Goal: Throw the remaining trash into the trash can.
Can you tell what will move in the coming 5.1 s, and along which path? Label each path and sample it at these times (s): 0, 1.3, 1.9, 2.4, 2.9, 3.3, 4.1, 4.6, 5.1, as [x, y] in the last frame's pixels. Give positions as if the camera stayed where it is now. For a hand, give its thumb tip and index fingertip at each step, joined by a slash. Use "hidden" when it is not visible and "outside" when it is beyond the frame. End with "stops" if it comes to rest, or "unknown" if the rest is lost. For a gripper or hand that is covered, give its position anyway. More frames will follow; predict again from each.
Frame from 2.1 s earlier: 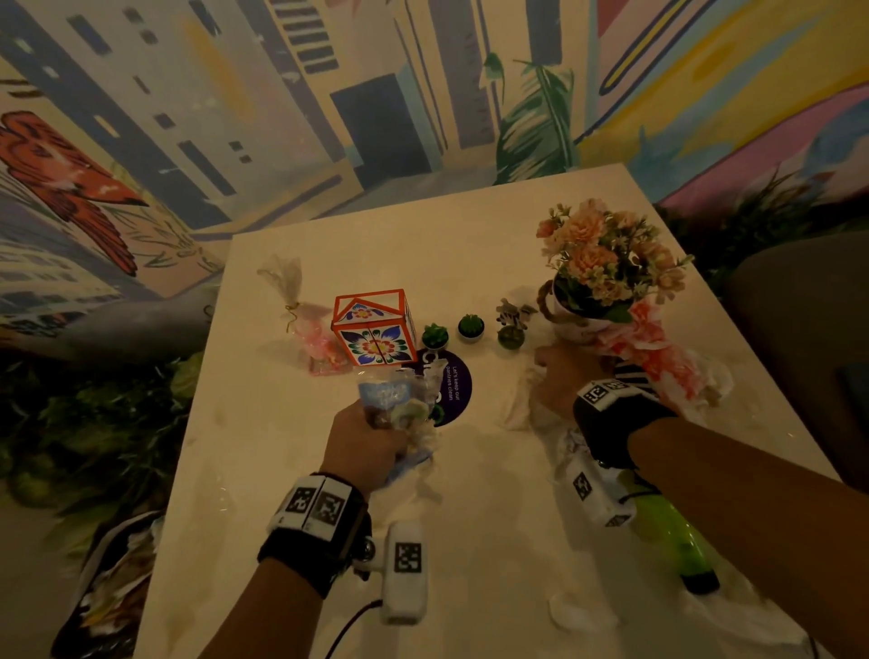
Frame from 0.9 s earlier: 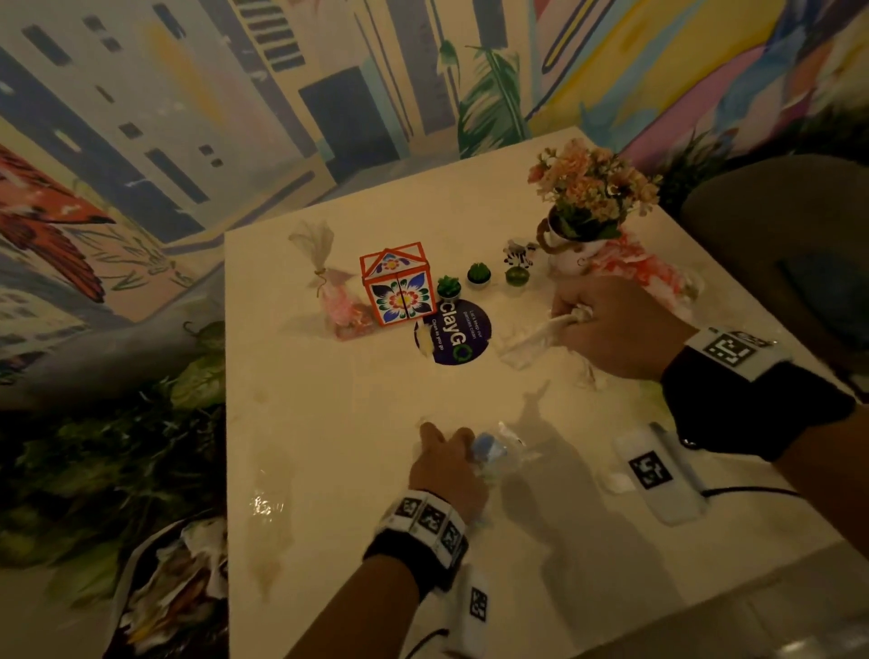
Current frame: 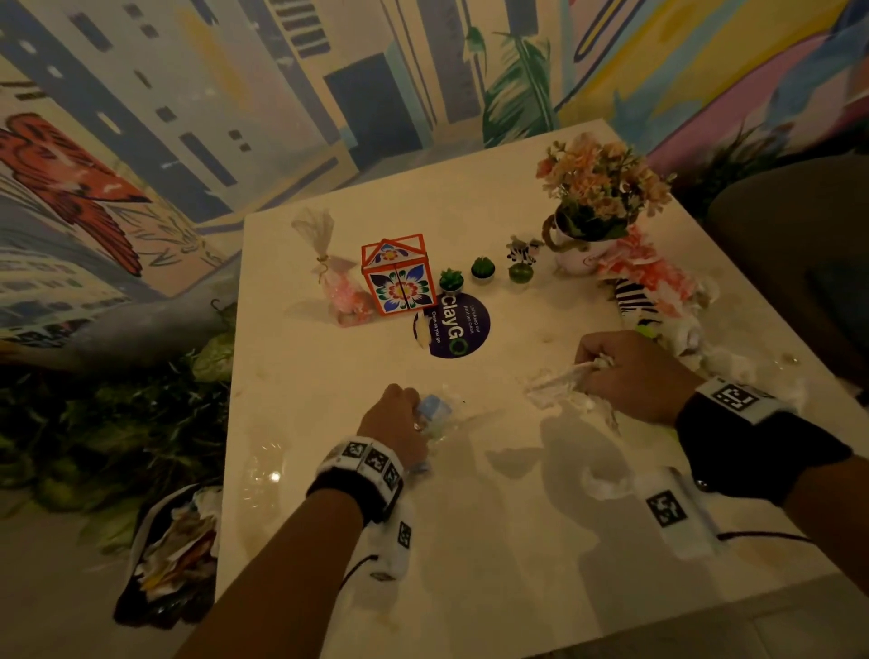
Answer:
clear and blue plastic wrapper: [434, 412] [144, 430] [53, 514] [167, 519] [195, 517] [177, 522] hidden hidden hidden
crumpled white paper napkin: [568, 385] [403, 424] [60, 514] [189, 506] [226, 506] [189, 509] hidden hidden hidden
left hand: [426, 448]/[416, 412] [190, 448]/[185, 448] [81, 532]/[65, 549] [177, 534]/[176, 532] [200, 530]/[191, 528] [195, 525]/[182, 536] [111, 438]/[107, 446] [272, 389]/[262, 389] [455, 383]/[445, 379]
right hand: [574, 380]/[584, 383] [402, 419]/[404, 420] [81, 511]/[73, 512] [195, 511]/[210, 504] [224, 526]/[244, 514] [180, 529]/[209, 478] [168, 497]/[153, 490] [488, 463]/[466, 456] [716, 450]/[703, 439]

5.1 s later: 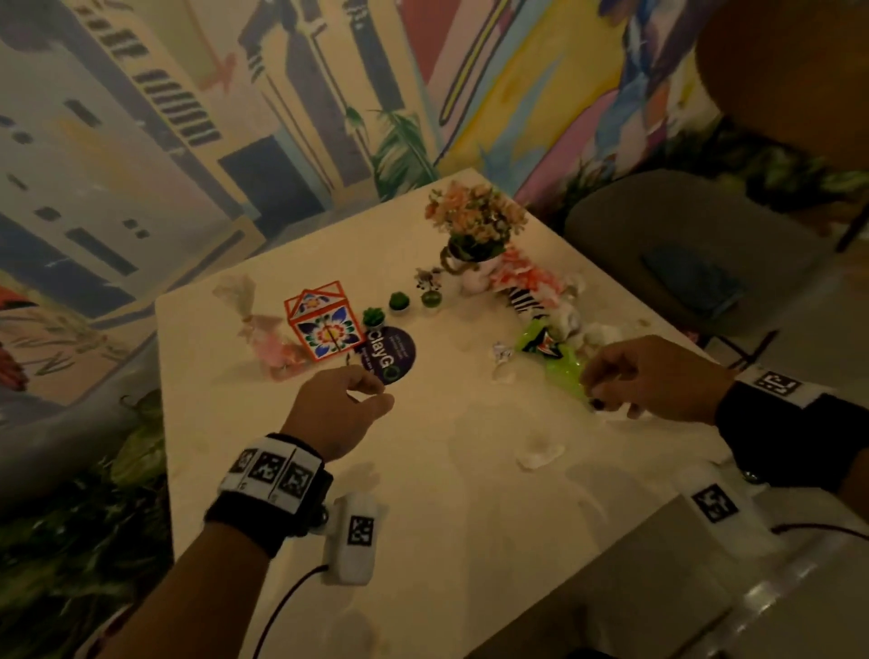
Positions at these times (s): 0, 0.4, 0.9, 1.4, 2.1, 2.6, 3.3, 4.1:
green plastic soda bottle: [557, 359] [557, 359] [557, 359] [525, 342] [518, 366] [553, 445] [514, 406] [521, 388]
crumpled white tissue wad: [599, 337] [599, 337] [599, 337] [596, 333] [599, 314] [667, 325] [646, 409] [659, 438]
left hand: [392, 394]/[383, 393] [506, 351]/[476, 342] [600, 327]/[497, 318] [536, 357]/[506, 347] [532, 380]/[513, 377] [566, 477]/[543, 431] [517, 409]/[508, 394] [534, 381]/[525, 376]
right hand: [595, 392]/[586, 387] [655, 333]/[649, 325] [656, 414]/[594, 334] [599, 349]/[587, 338] [614, 319]/[601, 317] [656, 367]/[659, 343] [647, 415]/[637, 406] [663, 451]/[671, 427]

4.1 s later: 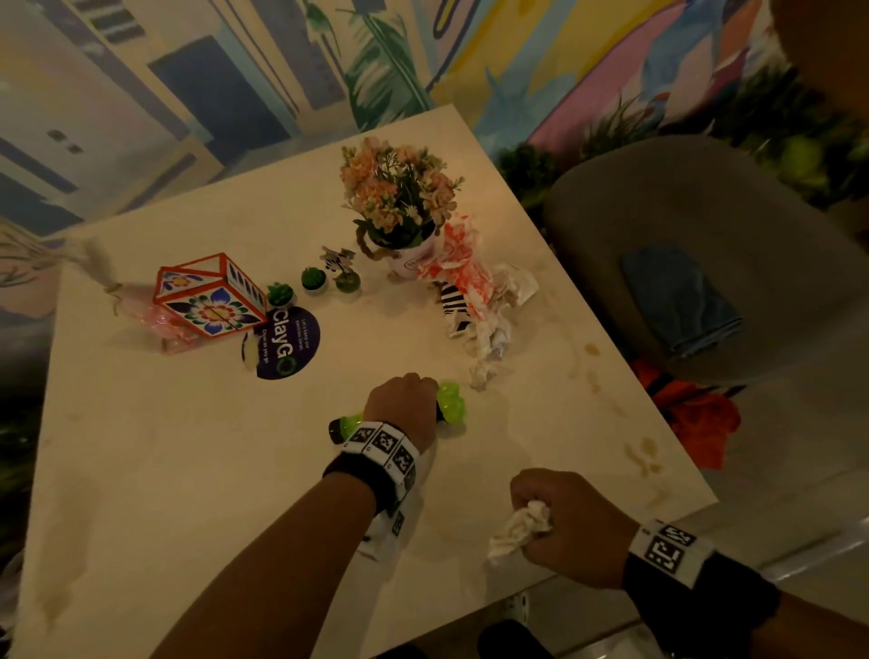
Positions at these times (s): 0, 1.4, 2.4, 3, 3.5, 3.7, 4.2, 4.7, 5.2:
green plastic soda bottle: [414, 413] outside outside [46, 579] outside outside hidden hidden hidden
crumpled white tissue wad: [521, 530] [110, 487] [37, 536] [97, 548] [108, 558] [108, 558] [108, 558] hidden hidden
left hand: [433, 406]/[427, 396] outside outside [40, 576]/[48, 577] outside outside outside [117, 449]/[114, 449] [377, 351]/[372, 341]
right hand: [526, 542]/[536, 524] [44, 539]/[11, 552] outside [7, 584]/[46, 550] outside outside [84, 527]/[73, 511] [335, 439]/[328, 425] [498, 288]/[509, 263]

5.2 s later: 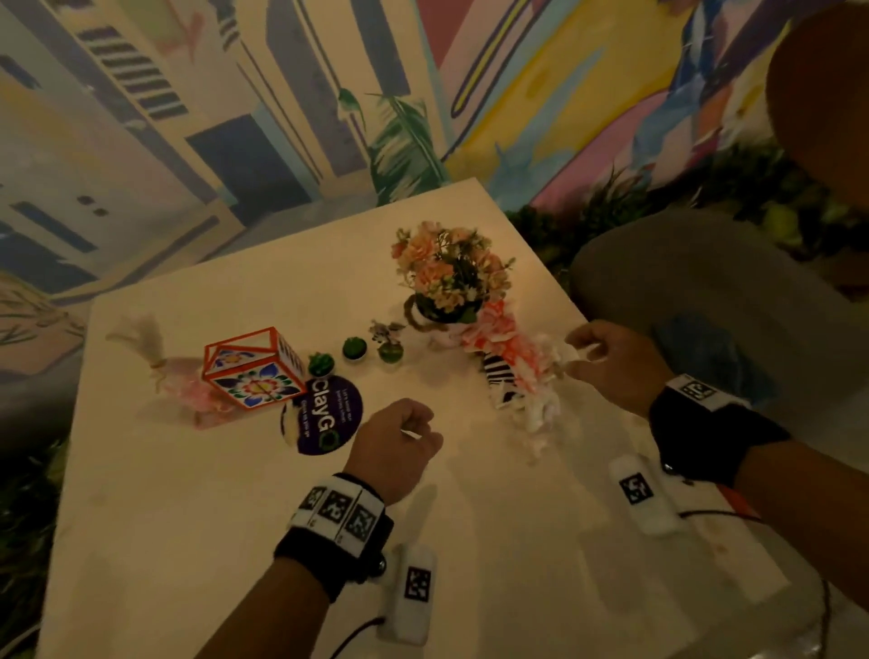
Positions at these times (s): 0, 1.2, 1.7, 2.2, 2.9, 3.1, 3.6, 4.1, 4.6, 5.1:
red and white crumpled wrapper: [505, 341] [522, 344] [518, 353] [503, 341] [528, 328] [534, 379] [500, 417] [502, 415] [420, 448] [526, 429]
striped wrapper with white tissue: [501, 378] [518, 401] [485, 417] [529, 412] [448, 422] [391, 448] [386, 459] [353, 491] [302, 519] [442, 440]
left hand: [440, 431]/[433, 419] [536, 428]/[505, 367] [466, 418]/[463, 404] [565, 467]/[532, 377] [451, 429]/[445, 422] [411, 424]/[399, 414] [403, 442]/[397, 437] [369, 479]/[359, 475] [313, 507]/[300, 500] [443, 378]/[432, 369]
right hand: [559, 366]/[565, 340] [538, 388]/[550, 351] [546, 393]/[539, 344] [534, 359]/[512, 319] [547, 365]/[544, 321] [567, 420]/[544, 362] [523, 442]/[529, 395] [526, 452]/[538, 432] [464, 485]/[454, 453] [569, 475]/[559, 457]

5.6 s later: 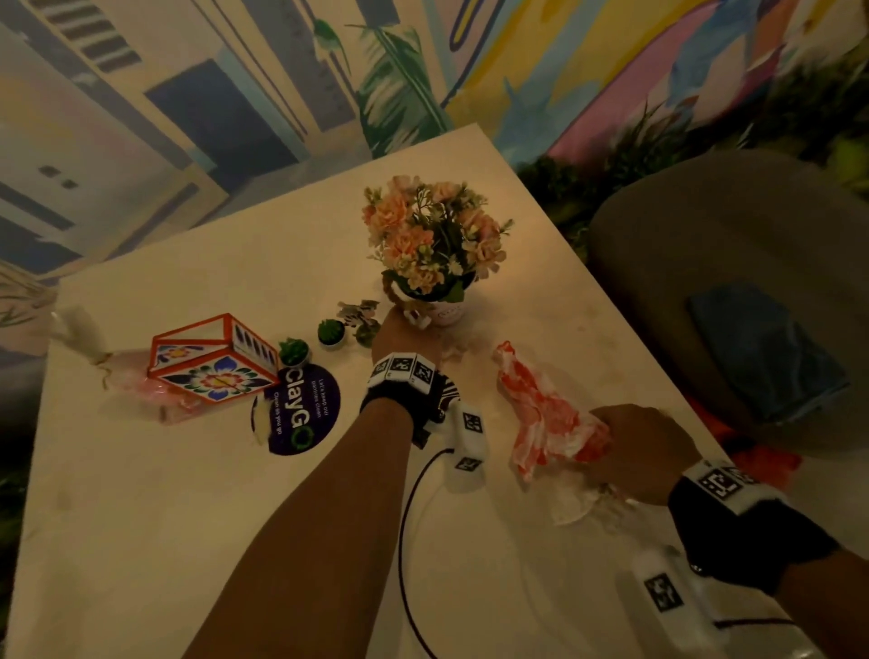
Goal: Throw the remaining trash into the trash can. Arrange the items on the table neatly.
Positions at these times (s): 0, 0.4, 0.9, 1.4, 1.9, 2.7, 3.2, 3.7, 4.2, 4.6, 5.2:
red and white crumpled wrapper: [549, 419] [597, 355] [568, 327] [298, 614] [210, 596] outside outside [54, 622] [98, 603] [52, 620] [46, 635]
striped wrapper with white tissue: [444, 387] [439, 426] [279, 521] outside outside outside outside outside outside outside outside
left hand: [427, 320]/[421, 318] [429, 359]/[423, 366] [308, 432]/[299, 436] [146, 572]/[124, 592] [56, 619]/[45, 634] outside outside [51, 648]/[58, 618] [91, 642]/[91, 612] outside/[60, 623] outside
right hand: [566, 470]/[582, 458] [607, 418]/[610, 400] [563, 414]/[572, 397] outside outside/[240, 645] outside outside [36, 657]/[71, 599] [85, 653]/[113, 595] outside/[66, 606] outside

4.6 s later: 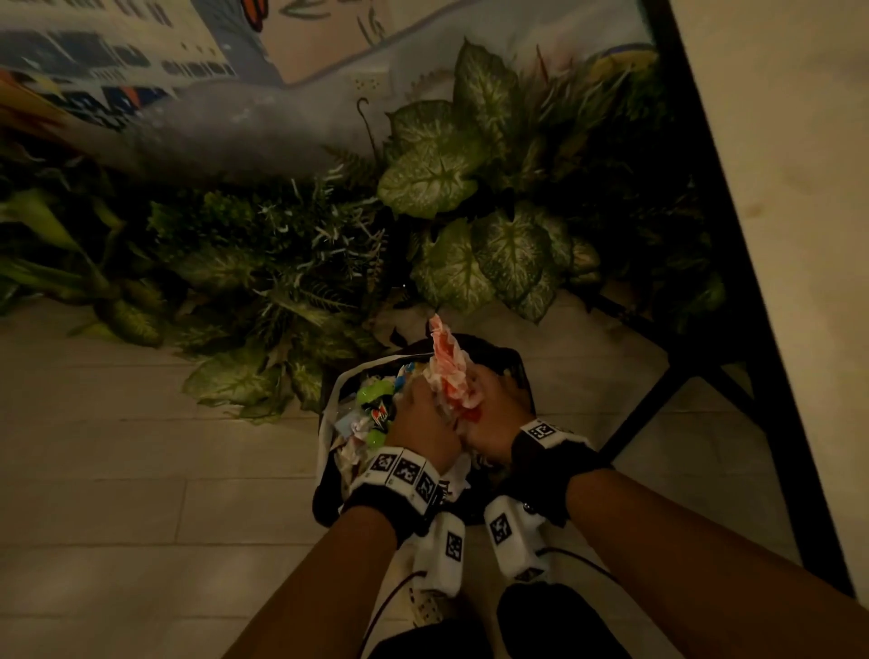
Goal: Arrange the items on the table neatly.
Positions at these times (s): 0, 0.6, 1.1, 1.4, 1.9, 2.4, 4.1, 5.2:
red and white crumpled wrapper: [454, 370] [466, 382] [466, 382] [466, 382] [466, 382] [466, 382] hidden hidden
striped wrapper with white tissue: [452, 478] [452, 516] hidden hidden hidden hidden hidden hidden
left hand: [459, 422]/[429, 378] [403, 446]/[406, 409] unknown
right hand: [433, 417]/[452, 361] [496, 482]/[496, 411] unknown

